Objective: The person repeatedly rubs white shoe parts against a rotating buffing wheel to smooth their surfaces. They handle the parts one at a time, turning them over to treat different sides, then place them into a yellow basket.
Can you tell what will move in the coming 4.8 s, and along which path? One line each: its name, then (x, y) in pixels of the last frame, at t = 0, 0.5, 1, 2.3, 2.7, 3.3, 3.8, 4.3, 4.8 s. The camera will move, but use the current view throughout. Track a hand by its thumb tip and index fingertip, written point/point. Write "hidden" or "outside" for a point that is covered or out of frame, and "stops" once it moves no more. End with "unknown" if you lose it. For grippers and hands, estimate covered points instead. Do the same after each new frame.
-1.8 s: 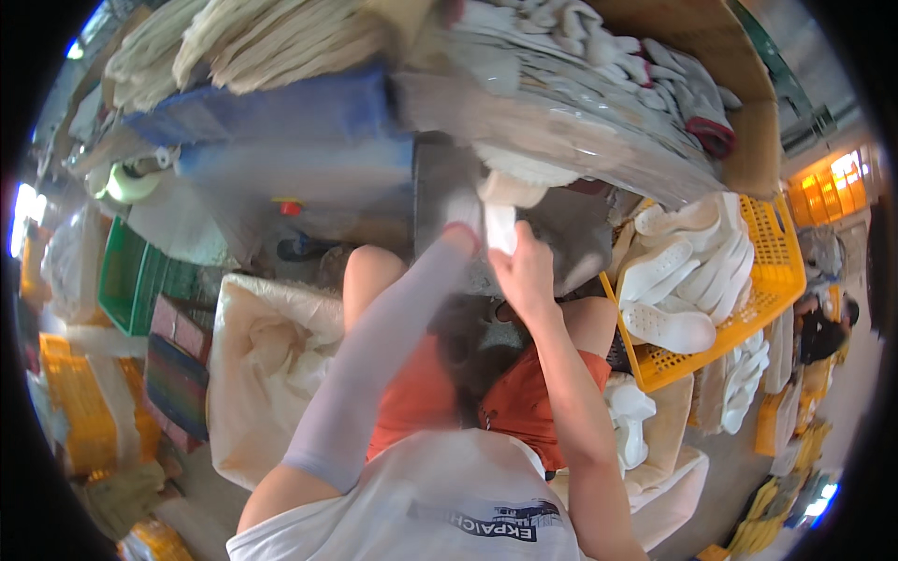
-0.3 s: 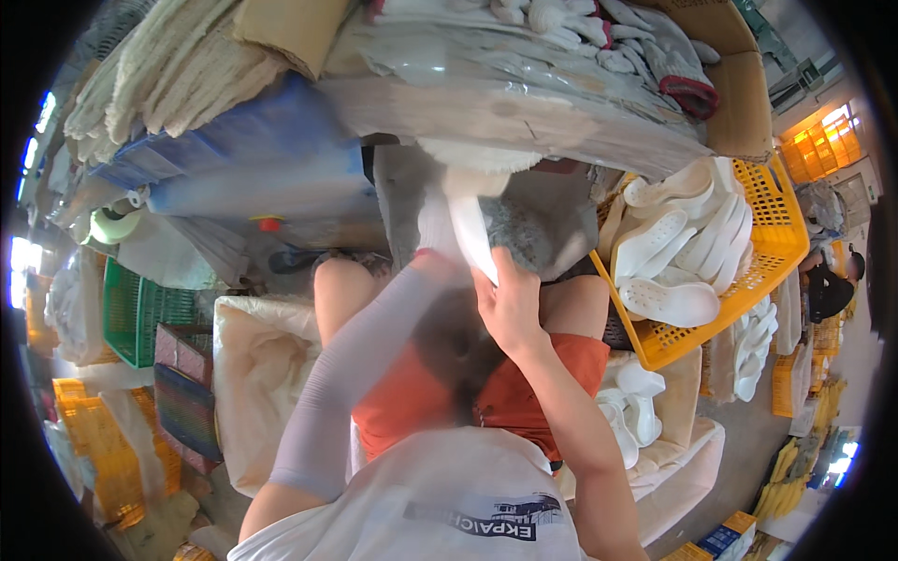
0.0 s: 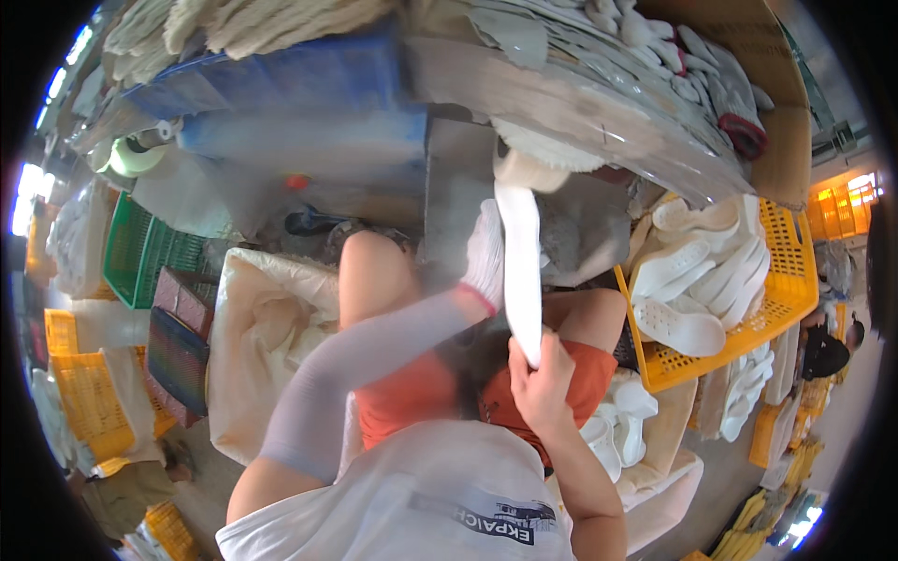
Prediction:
white shoe sole: (521, 266) (536, 245) (513, 282) (514, 258) (494, 233) (520, 271) (510, 257) (677, 434) hidden
white shoe sole: (679, 327) (679, 327) (679, 327) (679, 327) (679, 327) (679, 327) (679, 327) (679, 327) (710, 320)
left hand: (526, 213)/(521, 208) (527, 197)/(531, 194) (512, 241)/(513, 229) (488, 208)/(489, 184) (455, 165)/(477, 164) (516, 225)/(525, 217) (481, 181)/(513, 189) (532, 264)/(537, 275) (575, 282)/(571, 267)
right hand: (520, 319)/(533, 316) (505, 212)/(519, 202) (537, 283)/(523, 273) (515, 275)/(516, 260) (510, 229)/(507, 220) (547, 260)/(541, 248) (496, 306)/(531, 281) (675, 442)/(691, 438) (729, 319)/(736, 311)

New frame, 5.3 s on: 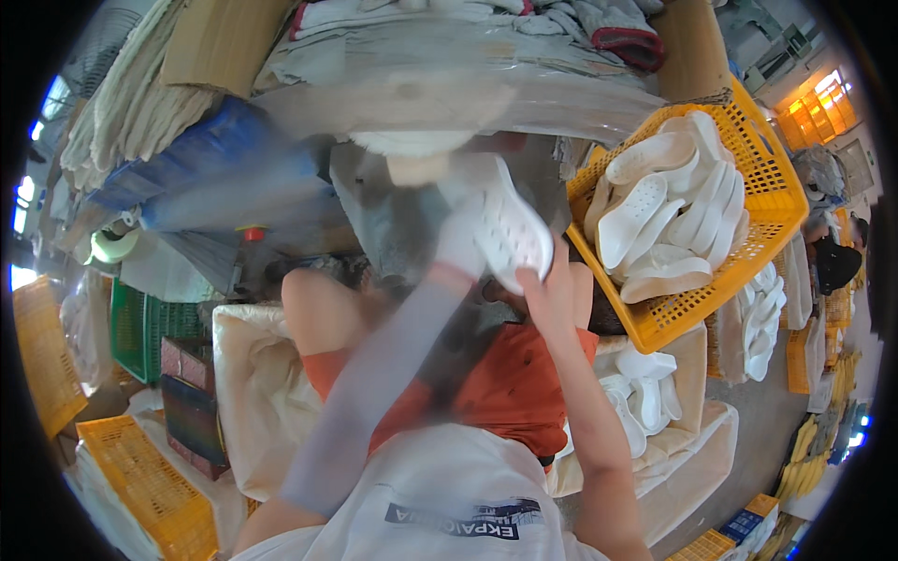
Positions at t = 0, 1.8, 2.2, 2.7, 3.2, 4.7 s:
white shoe sole: (502, 222) (502, 242) (449, 230) (469, 236) (499, 239) (453, 211)
left hand: (481, 203)/(492, 194) (497, 232)/(501, 230) (414, 180)/(431, 188) (432, 189)/(466, 183) (444, 181)/(475, 179) (415, 169)/(446, 173)
right hand: (524, 264)/(548, 227) (477, 308)/(505, 266) (417, 267)/(437, 245) (432, 279)/(457, 256) (432, 233)/(450, 195) (437, 250)/(448, 230)

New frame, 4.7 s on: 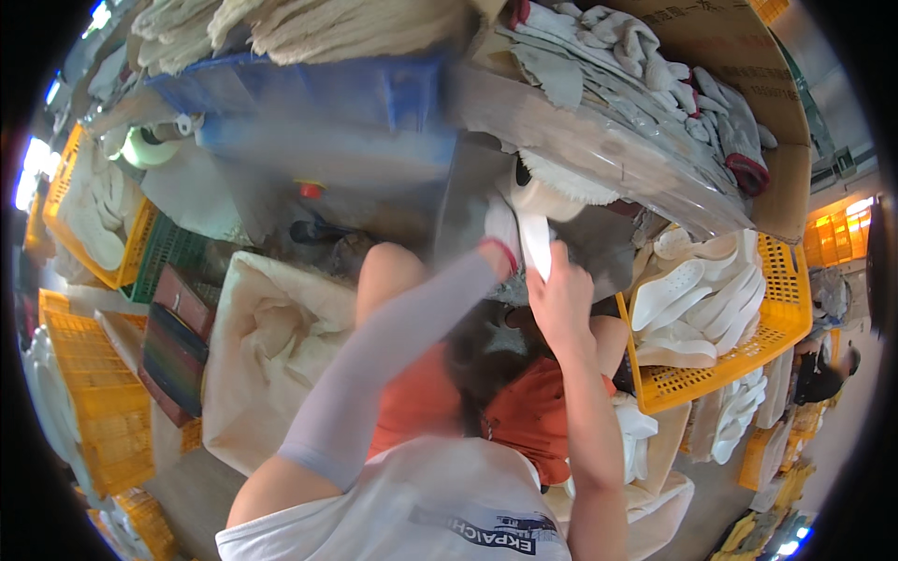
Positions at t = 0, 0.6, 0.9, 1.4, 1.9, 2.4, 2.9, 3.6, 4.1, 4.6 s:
white shoe sole: (535, 241) (527, 227) (523, 292) (496, 289) (521, 267) (510, 260) (565, 311) (529, 320) (507, 286) (676, 447)
left hand: (509, 189)/(536, 203) (518, 217)/(530, 216) (542, 217)/(550, 214) (543, 272)/(528, 245) (539, 317)/(529, 271) (490, 193)/(508, 189) (522, 242)/(537, 242) (547, 264)/(546, 249) (486, 209)/(505, 213) (539, 298)/(537, 307)
right hand: (531, 280)/(549, 266) (526, 235)/(538, 231) (517, 256)/(535, 231) (518, 250)/(501, 243) (533, 260)/(512, 250) (516, 281)/(532, 251) (568, 385)/(597, 356) (570, 300)/(568, 286) (530, 286)/(527, 274) (667, 428)/(681, 420)

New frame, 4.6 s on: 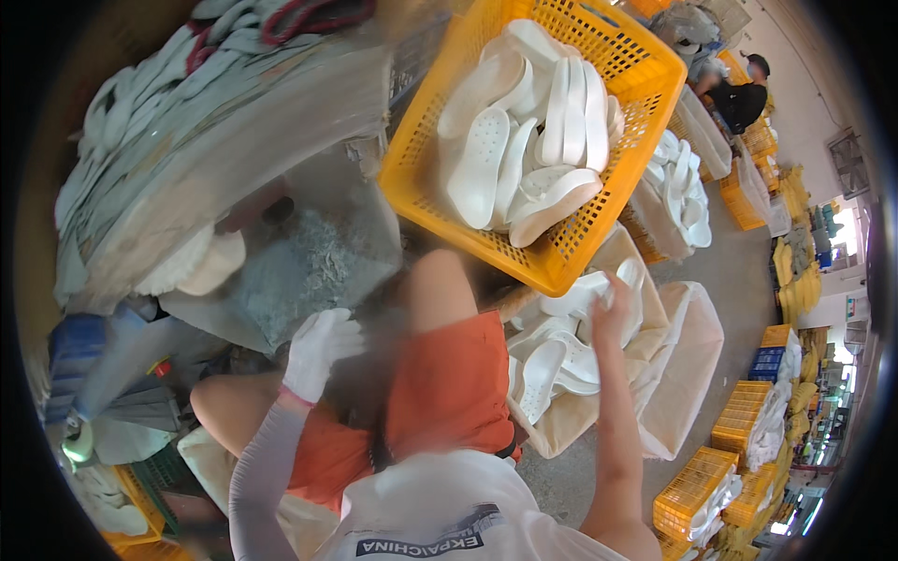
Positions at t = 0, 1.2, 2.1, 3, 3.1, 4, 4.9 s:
white shoe sole: (554, 208) (287, 242) (312, 224) (348, 266) (345, 267) (324, 215) (312, 268)
left hand: (328, 310)/(345, 311) (256, 241)/(261, 236) (296, 235)/(291, 221) (323, 271)/(329, 260) (323, 264)/(316, 259) (268, 247)/(293, 234) (250, 259)/(265, 254)
right hand: (600, 288)/(608, 271) (293, 227)/(310, 216) (319, 242)/(308, 213) (347, 344)/(349, 288) (356, 364)/(335, 323) (271, 300)/(283, 268) (268, 330)/(276, 308)

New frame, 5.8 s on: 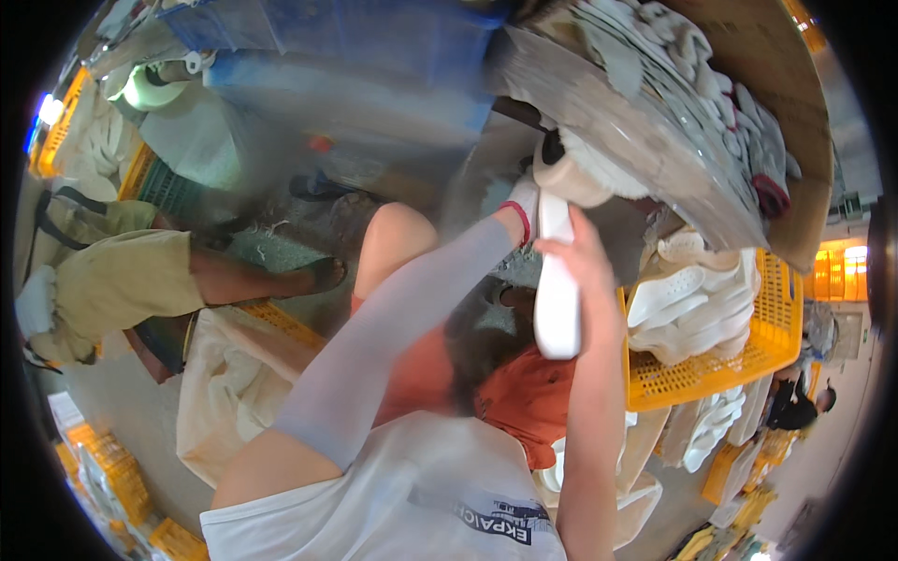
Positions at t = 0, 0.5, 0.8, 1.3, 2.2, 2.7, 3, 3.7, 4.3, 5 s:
white shoe sole: (556, 273) (539, 229) (592, 264) (600, 246) (597, 275) (587, 230) (603, 239) (571, 293) (600, 269) hidden
left hand: (560, 183)/(573, 190) (503, 153)/(531, 161) (578, 210)/(590, 203) (595, 207)/(615, 193) (585, 225)/(598, 226) (565, 199)/(587, 200) (590, 209)/(623, 181) (585, 253)/(582, 255) (566, 225)/(589, 228) (557, 294)/(558, 302)
right hand: (541, 245)/(554, 209) (558, 262)/(553, 245) (614, 291)/(603, 277) (627, 248)/(616, 235) (593, 300)/(597, 273) (606, 244)/(602, 227) (609, 235)/(607, 215) (621, 291)/(601, 282) (620, 313)/(617, 294) (634, 304)/(642, 306)

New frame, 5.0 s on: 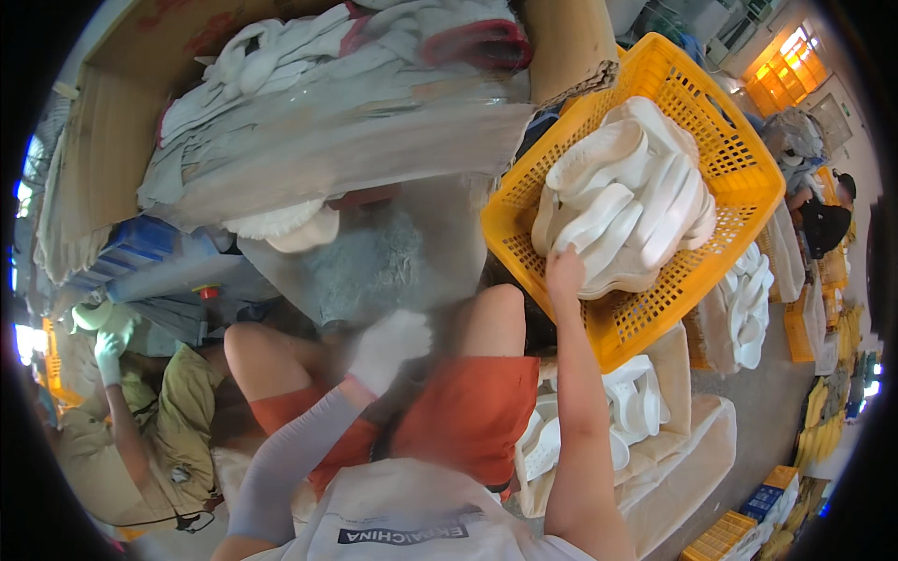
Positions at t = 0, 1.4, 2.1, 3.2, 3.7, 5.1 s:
white shoe sole: (589, 224) (408, 261) (359, 267) (351, 284) (384, 285) (350, 256)
left hand: (409, 315)/(428, 318) (405, 237)/(419, 235) (368, 252)/(368, 241) (360, 250)/(369, 246) (392, 280)/(398, 274) (352, 247)/(353, 233)
right hand: (554, 259)/(567, 254) (414, 302)/(449, 260) (390, 220)/(414, 211) (378, 230)/(392, 210) (387, 350)/(401, 317) (329, 285)/(355, 281)

